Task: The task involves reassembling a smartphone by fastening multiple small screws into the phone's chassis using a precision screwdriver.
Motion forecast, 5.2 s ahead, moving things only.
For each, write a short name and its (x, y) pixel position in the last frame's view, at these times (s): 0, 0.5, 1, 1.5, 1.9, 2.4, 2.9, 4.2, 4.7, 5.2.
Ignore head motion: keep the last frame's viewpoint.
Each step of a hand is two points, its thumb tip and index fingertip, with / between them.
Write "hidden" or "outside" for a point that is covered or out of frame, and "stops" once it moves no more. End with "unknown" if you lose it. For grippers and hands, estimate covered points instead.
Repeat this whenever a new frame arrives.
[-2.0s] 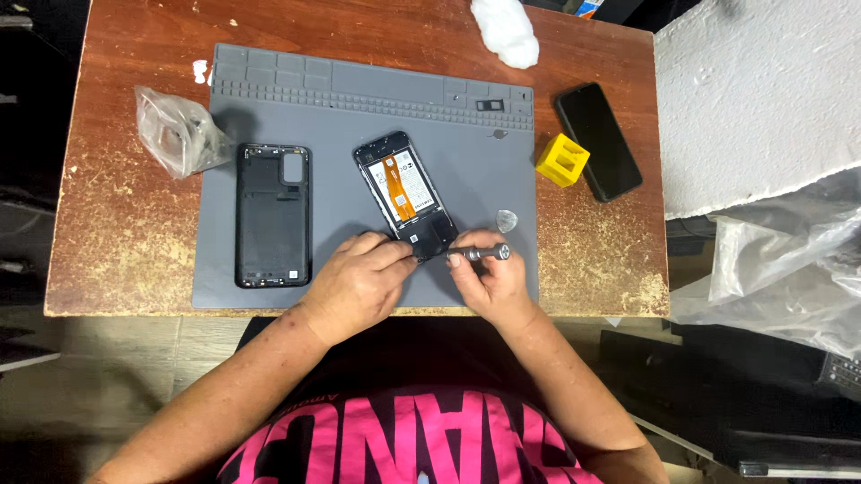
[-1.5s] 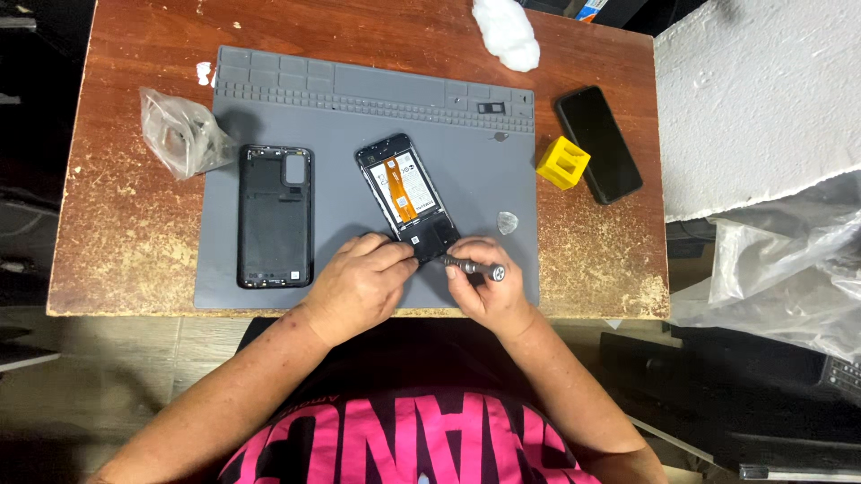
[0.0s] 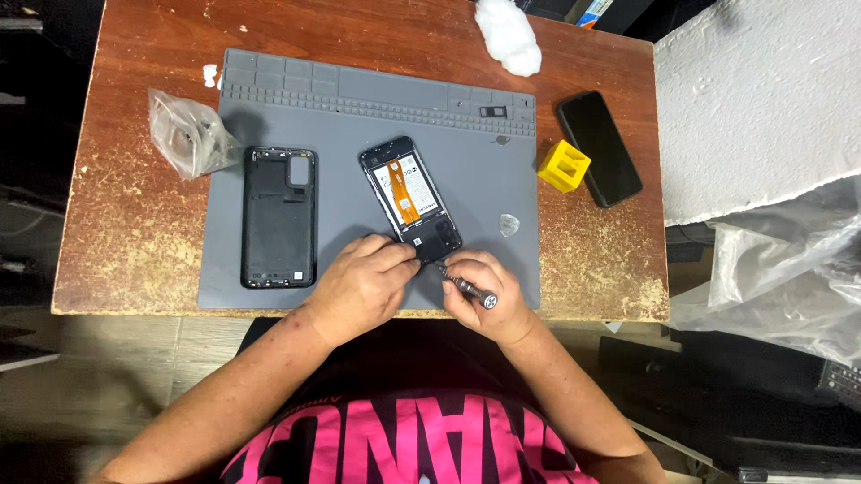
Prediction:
silver precision screwdriver: (467, 286) (461, 258) (463, 249) (490, 270) (483, 264) (480, 263) (453, 240) (448, 244) stops
left hand: (405, 276)/(413, 270) (404, 273)/(411, 272) (413, 271)/(418, 270) (412, 276)/(425, 264) (405, 273)/(422, 266) (404, 273)/(419, 269) (434, 256)/(437, 243) (442, 251)/(462, 243) (446, 257)/(468, 248) (447, 263)/(472, 236)
right hand: (445, 281)/(450, 270) (435, 259)/(440, 246) (432, 261)/(438, 246) (457, 271)/(459, 259) (454, 264)/(458, 251) (449, 266)/(450, 256) (431, 258)/(443, 245) (437, 268)/(448, 193) stops

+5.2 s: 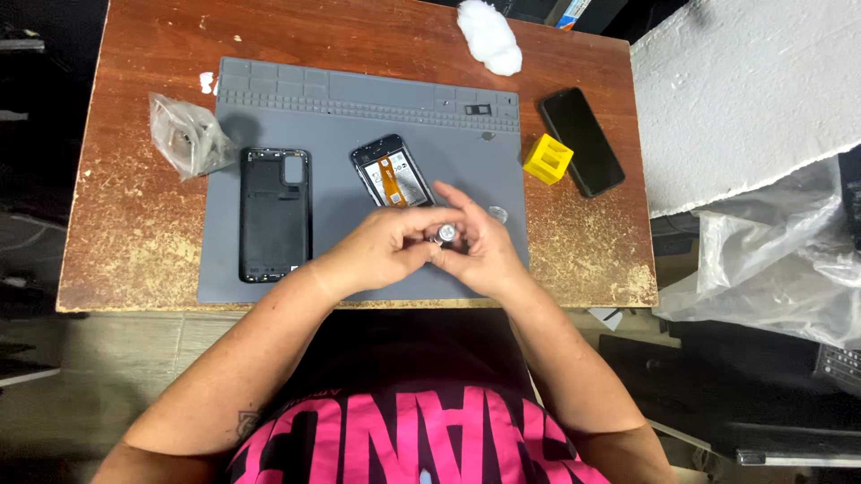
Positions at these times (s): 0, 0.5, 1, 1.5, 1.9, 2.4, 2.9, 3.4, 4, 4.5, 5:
silver precision screwdriver: (443, 235) (444, 234) (502, 199) (498, 124) (477, 124) (477, 124) (477, 124) (496, 184) (468, 248) (464, 252) (459, 255)
left hand: (438, 249)/(460, 223) (443, 250)/(458, 221) (422, 266)/(429, 248) (415, 267)/(419, 253) (412, 264)/(419, 251) (411, 264)/(419, 251) (412, 266)/(420, 252) (406, 265)/(412, 258) (403, 271)/(406, 264) stops
right hand: (432, 255)/(443, 185) (429, 254)/(438, 189) (467, 206)/(482, 188) (478, 119)/(481, 110) (463, 126)/(470, 109) (461, 124)/(470, 106) (461, 125)/(469, 107) (476, 182)/(471, 174) (447, 251)/(443, 241) (446, 253)/(441, 244) (438, 258)/(437, 246)

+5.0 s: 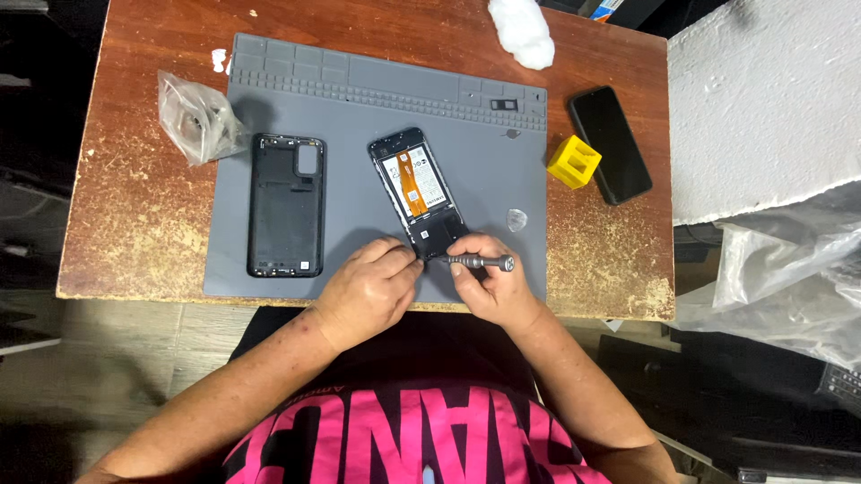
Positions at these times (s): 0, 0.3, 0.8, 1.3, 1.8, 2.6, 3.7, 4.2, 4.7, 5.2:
silver precision screwdriver: (476, 261) (474, 261) (456, 254) (450, 235) (439, 236) (449, 237) (444, 241) (459, 245) (455, 232) (499, 218)
left hand: (416, 280)/(419, 269) (415, 279)/(418, 268) (413, 259)/(420, 256) (450, 253)/(443, 236) (452, 262)/(444, 236) (444, 252)/(453, 250) (441, 255)/(465, 217) (453, 257)/(471, 234) (452, 248)/(452, 234) (412, 254)/(430, 243)
right hand: (454, 262)/(453, 251) (453, 263)/(452, 249) (432, 257)/(435, 242) (433, 256)/(451, 241) (433, 257)/(441, 236) (430, 263)/(434, 244) (422, 263)/(434, 248) (430, 264)/(437, 243) (428, 265)/(444, 243) (474, 231)/(479, 221)

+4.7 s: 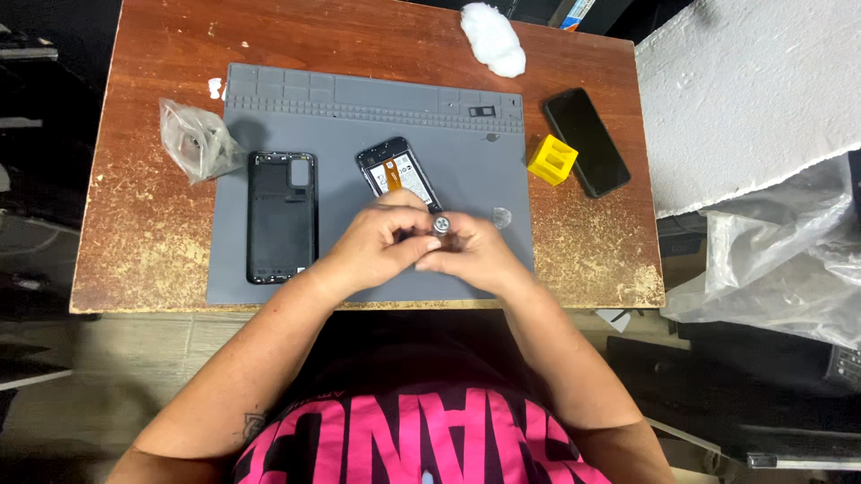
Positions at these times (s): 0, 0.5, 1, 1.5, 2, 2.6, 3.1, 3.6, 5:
silver precision screwdriver: (440, 230) (481, 214) (510, 152) (481, 125) (477, 126) (508, 132) (486, 184) (510, 180) (457, 215)
left hand: (436, 244)/(436, 231) (400, 253)/(416, 241) (402, 273)/(415, 261) (400, 270)/(414, 260) (399, 271)/(414, 259) (398, 266)/(409, 259) (431, 206)/(421, 182) (438, 182)/(439, 180) (390, 267)/(401, 254)
right hand: (418, 264)/(431, 242) (458, 228)/(463, 219) (488, 153)/(494, 145) (469, 128)/(482, 116) (467, 129)/(475, 116) (487, 132)/(495, 129) (472, 186)/(472, 179) (495, 180)/(495, 175) (431, 212)/(435, 215)

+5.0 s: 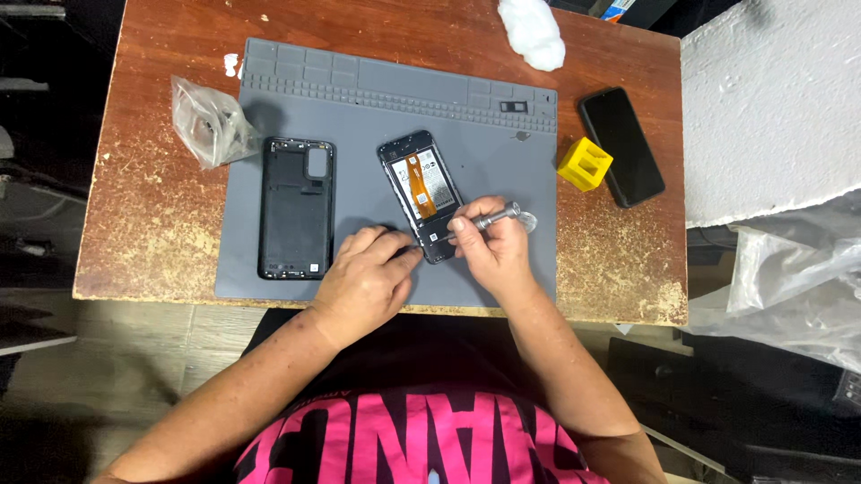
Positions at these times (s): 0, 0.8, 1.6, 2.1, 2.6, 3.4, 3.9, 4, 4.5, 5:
silver precision screwdriver: (484, 222) (470, 235) (467, 235) (474, 232) (472, 234) (458, 234) (442, 218) (440, 219) (442, 209) (442, 209)
right hand: (457, 216)/(460, 220) (440, 229)/(448, 230) (436, 231)/(446, 230) (445, 225)/(454, 229) (444, 226)/(451, 229) (428, 231)/(438, 228) (413, 227)/(428, 223) (413, 228)/(430, 226) (429, 238)/(437, 236) (428, 237)/(432, 230)

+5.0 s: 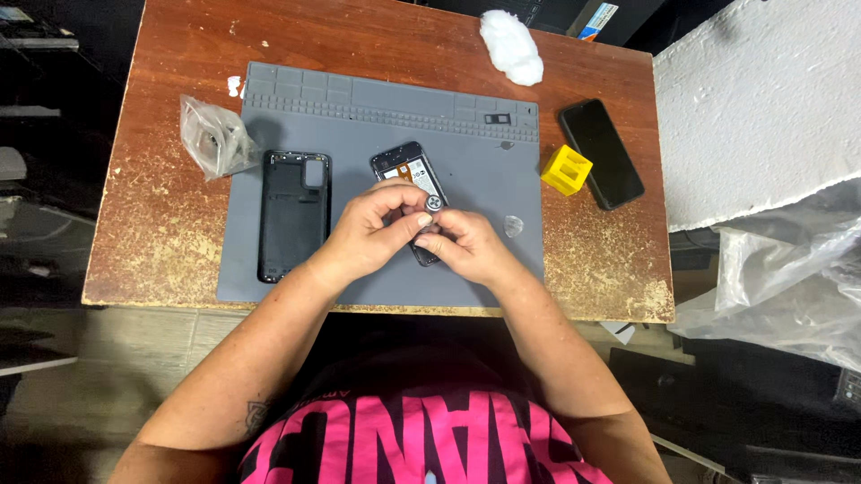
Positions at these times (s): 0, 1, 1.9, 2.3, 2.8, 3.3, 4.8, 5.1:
left hand: (428, 218)/(428, 211) (406, 234)/(415, 224) (402, 270)/(414, 254) (400, 272)/(413, 253) (399, 272)/(414, 255) (393, 260)/(410, 249) (439, 234)/(423, 220) (432, 236)/(426, 243)

